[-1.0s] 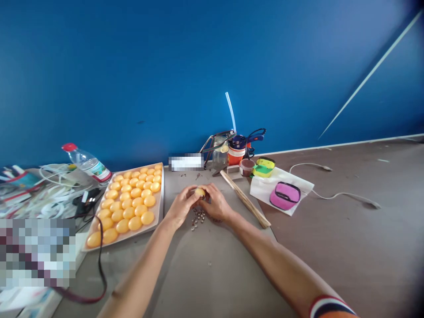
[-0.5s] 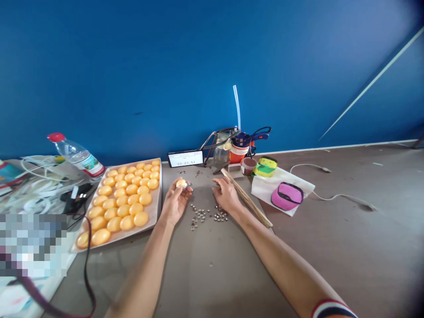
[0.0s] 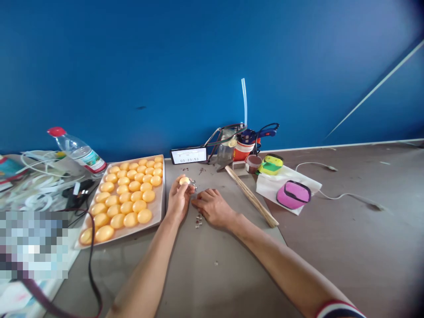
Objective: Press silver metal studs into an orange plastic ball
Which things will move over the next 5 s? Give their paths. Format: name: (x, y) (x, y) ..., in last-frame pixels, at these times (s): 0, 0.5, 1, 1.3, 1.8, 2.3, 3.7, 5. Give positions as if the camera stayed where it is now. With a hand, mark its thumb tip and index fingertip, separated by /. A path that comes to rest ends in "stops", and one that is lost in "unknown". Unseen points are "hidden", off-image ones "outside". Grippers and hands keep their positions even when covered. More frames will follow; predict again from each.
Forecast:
orange plastic ball: (184, 182) (190, 184) (196, 185) (199, 185) (199, 184) (201, 186) (202, 188) (193, 182)
left hand: (188, 182)/(185, 176) (193, 186)/(192, 178) (196, 188)/(197, 179) (198, 188)/(199, 180) (196, 187)/(198, 179) (199, 189)/(199, 182) (201, 191)/(200, 185) (193, 185)/(193, 180)
right hand: (199, 208)/(193, 203) (205, 200)/(202, 202) (211, 185)/(211, 186) (210, 188)/(209, 187) (210, 188)/(210, 187) (209, 189)/(207, 190) (210, 191)/(210, 192) (214, 204)/(206, 204)

